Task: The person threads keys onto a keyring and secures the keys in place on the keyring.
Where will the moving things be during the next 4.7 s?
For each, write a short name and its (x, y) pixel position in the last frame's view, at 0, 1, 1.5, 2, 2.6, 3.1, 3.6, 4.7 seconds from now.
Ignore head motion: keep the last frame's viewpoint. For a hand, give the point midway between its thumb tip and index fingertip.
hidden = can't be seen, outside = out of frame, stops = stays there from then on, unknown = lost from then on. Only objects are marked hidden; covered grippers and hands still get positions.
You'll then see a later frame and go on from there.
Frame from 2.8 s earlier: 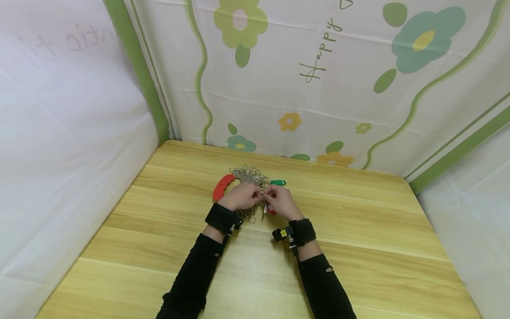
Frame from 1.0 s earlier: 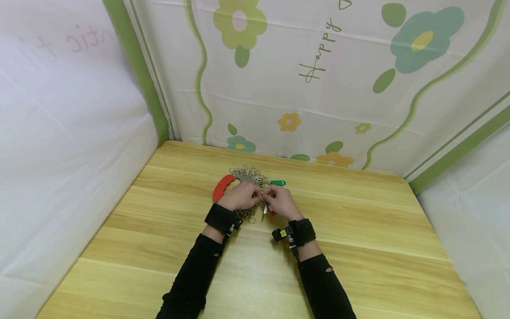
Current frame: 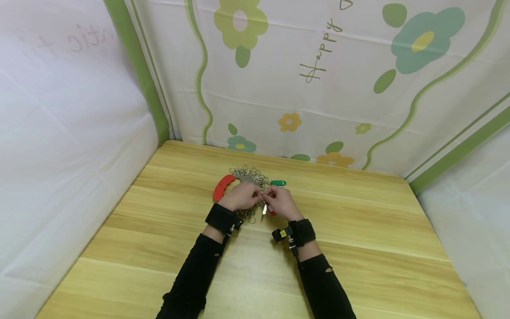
silver key with red tag on a small ring: (266, 208) (265, 208) (266, 209) (266, 209) (266, 208) (266, 209) (268, 214) (272, 221)
left hand: (259, 201) (259, 201) (258, 201) (260, 202) (260, 202) (260, 203) (258, 206) (241, 208)
right hand: (263, 198) (263, 198) (262, 199) (263, 198) (263, 199) (262, 200) (262, 205) (266, 218)

